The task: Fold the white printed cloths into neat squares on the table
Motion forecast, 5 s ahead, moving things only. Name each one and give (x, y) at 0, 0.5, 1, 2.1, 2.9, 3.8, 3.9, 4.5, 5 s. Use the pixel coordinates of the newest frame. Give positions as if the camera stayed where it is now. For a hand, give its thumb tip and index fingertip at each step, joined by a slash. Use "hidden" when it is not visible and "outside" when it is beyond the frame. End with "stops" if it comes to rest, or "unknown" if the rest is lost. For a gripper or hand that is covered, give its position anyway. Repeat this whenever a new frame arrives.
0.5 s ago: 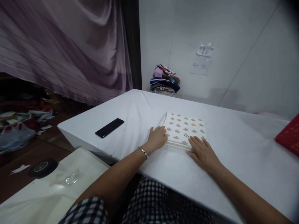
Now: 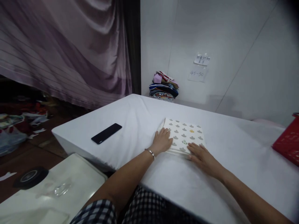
left hand: (171, 139)/(170, 132) (170, 139)/(171, 132) (170, 138)/(170, 133) (180, 149)/(181, 147) (174, 149)/(175, 148) (165, 147)/(173, 145) (164, 148)/(172, 145) (166, 131)/(163, 130) (169, 130)/(164, 131)
right hand: (188, 155)/(185, 145) (185, 132)/(186, 127) (198, 129)/(204, 128) (200, 144)/(195, 140) (197, 159)/(193, 154) (197, 161)/(192, 153) (197, 162)/(192, 154) (179, 142)/(176, 135) (175, 143)/(173, 136)

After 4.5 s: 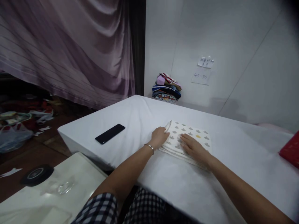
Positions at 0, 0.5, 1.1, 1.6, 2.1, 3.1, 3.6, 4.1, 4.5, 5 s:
white printed cloth: (187, 141) (187, 141) (187, 141) (187, 141) (187, 141) (186, 147) (209, 145) stops
left hand: (169, 133)/(166, 133) (172, 132)/(167, 133) (168, 132)/(166, 133) (165, 133)/(165, 133) (165, 132)/(164, 133) (166, 133)/(165, 129) (167, 132)/(167, 131) (177, 137)/(178, 136) (194, 140)/(189, 142) (190, 140)/(187, 137)
right hand: (182, 145)/(179, 138) (178, 146)/(176, 139) (178, 142)/(175, 137) (174, 132)/(173, 127) (169, 131)/(169, 126) (194, 135)/(199, 135) (226, 145)/(232, 154) unknown

